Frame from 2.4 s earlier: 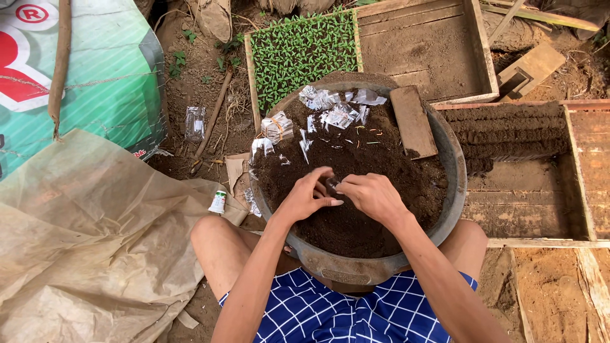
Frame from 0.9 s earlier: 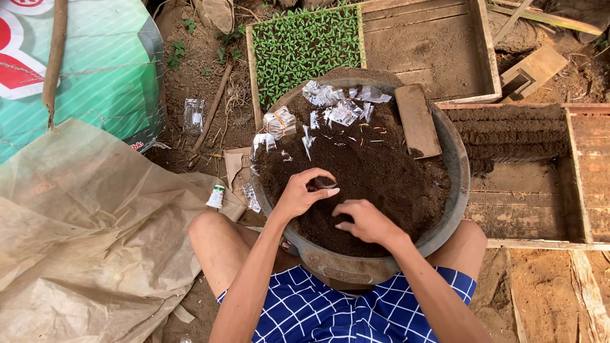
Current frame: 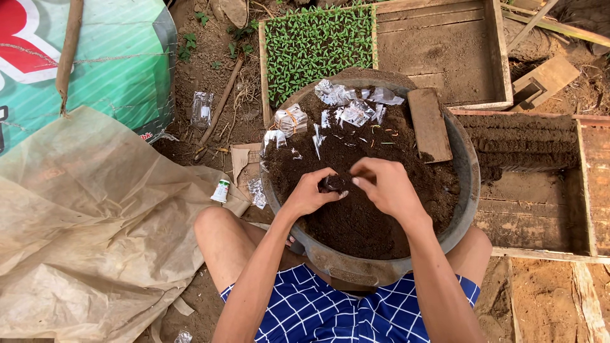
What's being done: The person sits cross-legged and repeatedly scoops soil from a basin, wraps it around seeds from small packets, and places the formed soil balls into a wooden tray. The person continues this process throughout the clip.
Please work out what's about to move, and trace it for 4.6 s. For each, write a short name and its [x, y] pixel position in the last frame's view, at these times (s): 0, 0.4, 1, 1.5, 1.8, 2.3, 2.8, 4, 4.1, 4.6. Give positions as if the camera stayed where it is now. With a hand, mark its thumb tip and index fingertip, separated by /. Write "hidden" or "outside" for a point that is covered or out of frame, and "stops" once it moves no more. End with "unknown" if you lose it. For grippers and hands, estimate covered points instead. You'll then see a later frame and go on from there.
right hand: [356, 183]/[349, 173] [354, 227]/[346, 216] [337, 195]/[329, 180] [345, 204]/[350, 186] [348, 236]/[339, 224] [340, 186]/[331, 177] [344, 192]/[335, 190] [350, 236]/[341, 230] [356, 224]/[351, 219] [356, 196]/[350, 183]

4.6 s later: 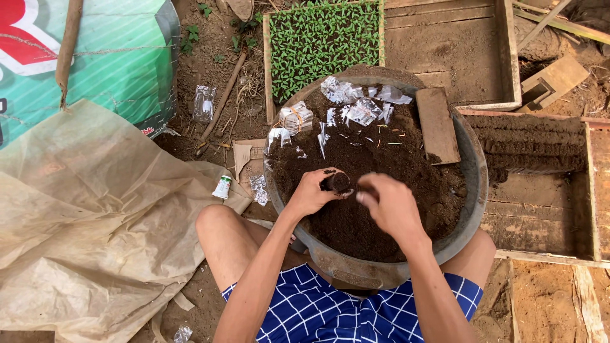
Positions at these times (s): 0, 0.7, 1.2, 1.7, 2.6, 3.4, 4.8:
right hand: [363, 197]/[356, 184] [352, 188]/[347, 176] [349, 191]/[345, 188] [345, 245]/[347, 221] [343, 215]/[343, 174] [358, 199]/[363, 165] [343, 216]/[342, 178]

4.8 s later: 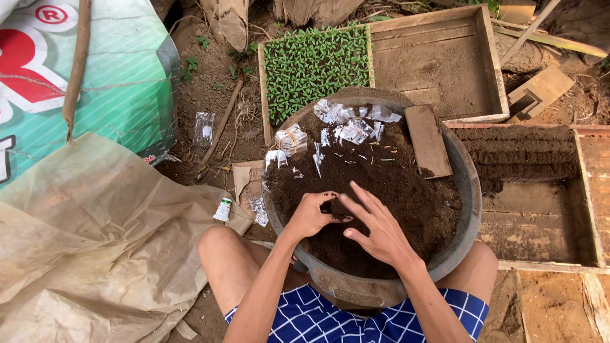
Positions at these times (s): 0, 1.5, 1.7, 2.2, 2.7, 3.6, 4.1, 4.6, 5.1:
small soil-filled plastic seedling bag: [338, 207] [546, 185] [541, 195] [511, 189] [510, 193] [506, 192] [506, 186] [506, 186] hidden
left hand: [347, 219]/[346, 205] [333, 212]/[327, 202] [321, 209]/[317, 200] [289, 209]/[285, 209] [292, 211]/[291, 209] [314, 209]/[311, 207] [318, 206]/[312, 205] [336, 209]/[330, 204] [328, 204]/[325, 205]
right hand: [340, 232]/[337, 195] [524, 178]/[535, 176] [523, 195]/[536, 188] [502, 194]/[511, 185] [502, 200]/[514, 186] [502, 210]/[514, 185] [525, 197]/[539, 187] [411, 165]/[409, 156] [327, 172]/[326, 169]

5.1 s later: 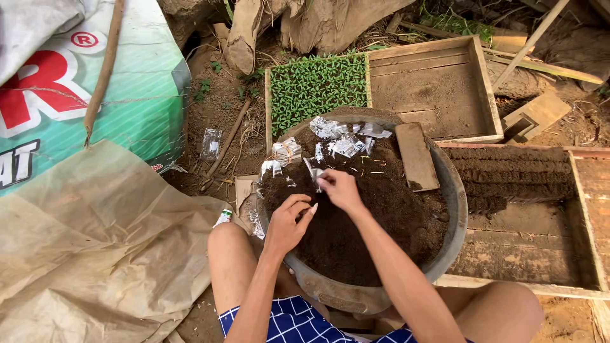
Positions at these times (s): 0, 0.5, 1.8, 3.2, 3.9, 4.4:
small clear plastic seedling bag: [317, 177] [330, 182] [328, 186] [332, 206] [334, 213] [332, 205]
left hand: [314, 209]/[311, 210] [333, 182]/[330, 183] [331, 183]/[327, 188] [338, 192]/[340, 193] [334, 208]/[331, 214] [325, 211]/[325, 213]
right hand: [317, 181]/[317, 179] [334, 182]/[339, 186] [344, 170]/[338, 173] [338, 198]/[340, 202] [339, 199]/[341, 206] [358, 222]/[346, 216]

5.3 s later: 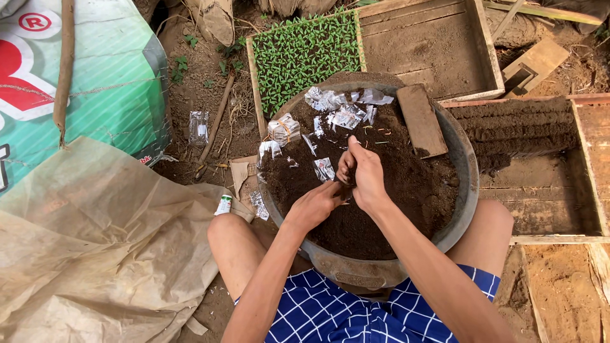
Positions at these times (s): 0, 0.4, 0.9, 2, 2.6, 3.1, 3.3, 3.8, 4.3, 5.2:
left hand: [340, 201]/[337, 203] [337, 202]/[335, 204] [336, 196]/[341, 201] [341, 201]/[338, 204] [337, 200]/[337, 202] [334, 202]/[336, 204] [339, 204]/[336, 204] [338, 201]/[336, 204] [349, 205]/[342, 176] [342, 192]/[343, 182]
right hand: [350, 136]/[351, 167] [348, 139]/[349, 170] [353, 201]/[348, 197] [369, 163]/[371, 185] [347, 187]/[341, 185] [354, 204]/[360, 200] [346, 236]/[348, 212] [355, 190]/[345, 187] [353, 201]/[351, 196] [354, 187]/[353, 180]

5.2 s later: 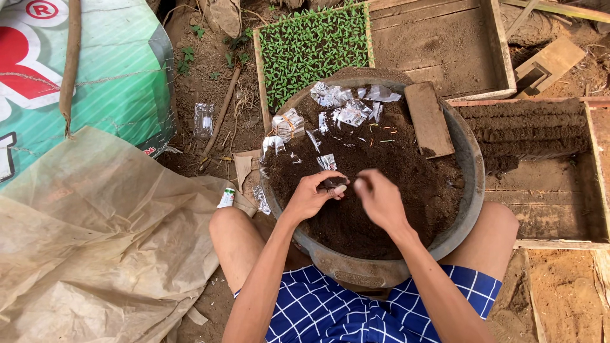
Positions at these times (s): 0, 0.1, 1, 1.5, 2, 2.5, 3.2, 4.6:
small clear plastic seedling bag: [335, 185] [333, 185] [332, 189] [332, 186] [325, 176] [328, 182] [327, 178] [328, 183]
left hand: [345, 189]/[346, 179] [346, 193]/[344, 177] [343, 199]/[340, 184] [344, 198]/[344, 181] [339, 181]/[334, 170] [343, 191]/[339, 174] stops
right hand: [357, 184]/[357, 177] [334, 222]/[341, 198] [339, 187]/[329, 177] [347, 192]/[344, 188] [338, 235]/[333, 223] [347, 181]/[337, 174] [340, 183]/[339, 168] [352, 185]/[331, 180]

